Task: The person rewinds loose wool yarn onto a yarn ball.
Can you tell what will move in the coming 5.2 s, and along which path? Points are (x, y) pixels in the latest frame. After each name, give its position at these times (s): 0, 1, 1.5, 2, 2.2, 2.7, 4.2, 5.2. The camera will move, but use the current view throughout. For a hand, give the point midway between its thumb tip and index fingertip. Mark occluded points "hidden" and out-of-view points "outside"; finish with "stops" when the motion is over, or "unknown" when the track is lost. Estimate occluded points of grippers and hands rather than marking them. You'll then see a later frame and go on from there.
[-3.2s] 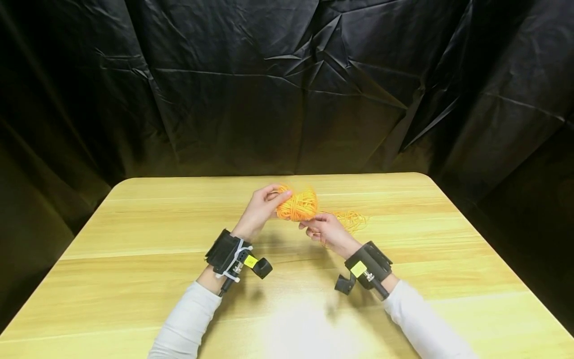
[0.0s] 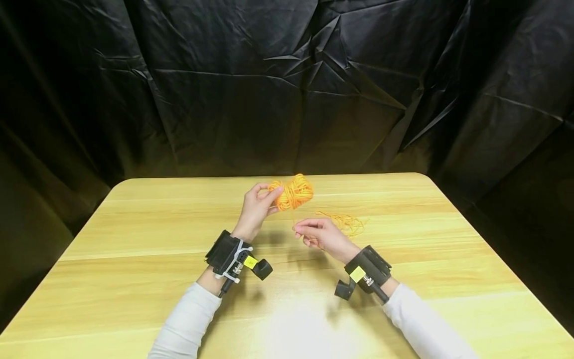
orange yarn ball: (292, 192) (296, 212) (291, 193) (294, 195) (298, 204) (303, 221) (300, 212) (290, 201)
left hand: (272, 188) (281, 202) (271, 186) (275, 187) (281, 194) (288, 208) (285, 200) (275, 196)
right hand: (288, 230) (290, 199) (291, 216) (292, 220) (300, 214) (299, 193) (302, 211) (283, 209)

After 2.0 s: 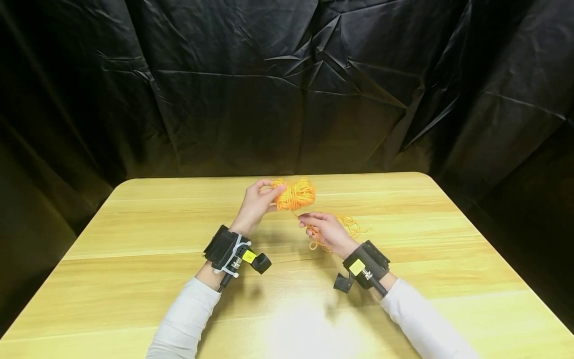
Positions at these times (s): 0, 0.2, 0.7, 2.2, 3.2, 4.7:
orange yarn ball: (294, 194) (299, 203) (304, 220) (300, 212) (290, 201) (304, 220)
left hand: (276, 187) (282, 193) (288, 208) (285, 200) (276, 195) (287, 211)
right hand: (292, 220) (301, 214) (299, 193) (303, 210) (284, 208) (296, 202)

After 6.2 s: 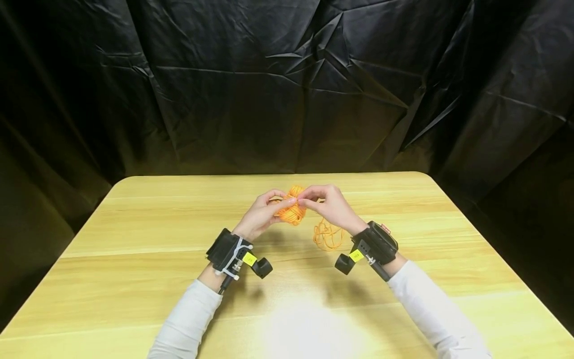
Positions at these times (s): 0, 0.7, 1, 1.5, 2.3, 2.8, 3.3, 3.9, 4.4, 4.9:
orange yarn ball: (291, 205) (295, 208) (299, 214) (298, 213) (295, 208) (294, 197) (291, 198) (301, 216) (299, 201) (292, 194)
left hand: (285, 200) (288, 203) (293, 210) (292, 209) (288, 206) (284, 193) (282, 195) (294, 212) (289, 196) (280, 190)
right hand: (292, 202) (303, 188) (306, 185) (304, 191) (309, 195) (287, 222) (289, 217) (304, 176) (302, 203) (287, 221)

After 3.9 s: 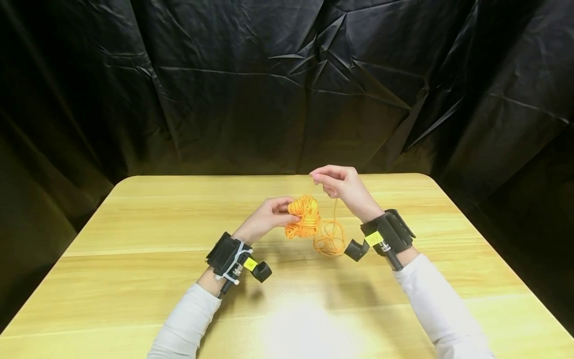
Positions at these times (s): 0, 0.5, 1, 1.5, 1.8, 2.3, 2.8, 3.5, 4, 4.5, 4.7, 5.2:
orange yarn ball: (303, 216) (301, 202) (294, 195) (303, 212) (304, 212) (294, 196) (294, 200) (304, 210) (296, 198) (296, 202) (302, 212) (302, 204)
left hand: (296, 213) (291, 197) (282, 190) (294, 207) (294, 208) (283, 191) (285, 195) (292, 204) (283, 193) (286, 198) (291, 206) (289, 200)
right hand: (306, 177) (304, 204) (289, 222) (300, 187) (302, 189) (291, 221) (295, 210) (304, 194) (292, 224) (294, 210) (301, 191) (305, 202)

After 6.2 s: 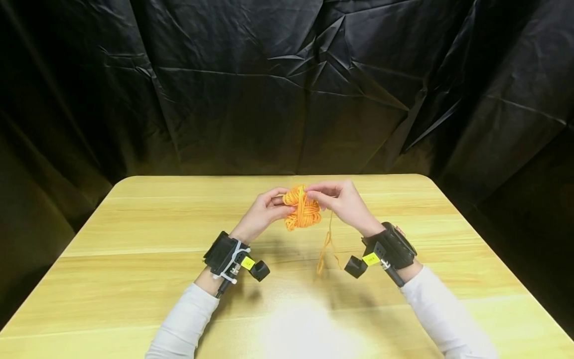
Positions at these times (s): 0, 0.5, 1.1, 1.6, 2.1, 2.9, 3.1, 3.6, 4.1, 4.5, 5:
orange yarn ball: (301, 207) (304, 211) (295, 198) (293, 198) (302, 213) (292, 196) (293, 196) (295, 203) (306, 218) (300, 208) (296, 197)
left hand: (289, 202) (291, 207) (281, 193) (281, 195) (291, 209) (279, 193) (278, 192) (284, 200) (293, 212) (284, 202) (279, 192)
right hand: (300, 195) (305, 188) (289, 224) (293, 218) (301, 186) (292, 219) (289, 224) (298, 211) (303, 186) (302, 200) (296, 216)

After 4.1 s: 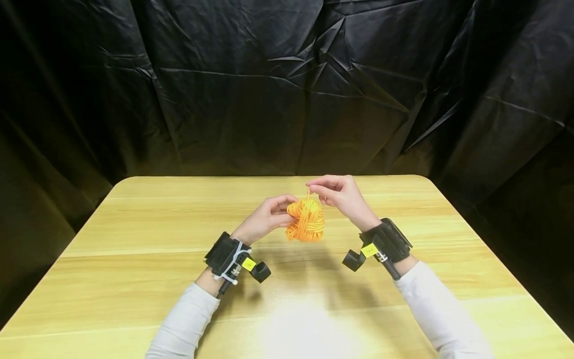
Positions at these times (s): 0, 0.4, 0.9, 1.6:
orange yarn ball: (306, 218) (300, 208) (296, 198) (293, 201)
left hand: (293, 213) (284, 202) (279, 193) (280, 199)
right hand: (303, 187) (302, 201) (296, 217) (302, 200)

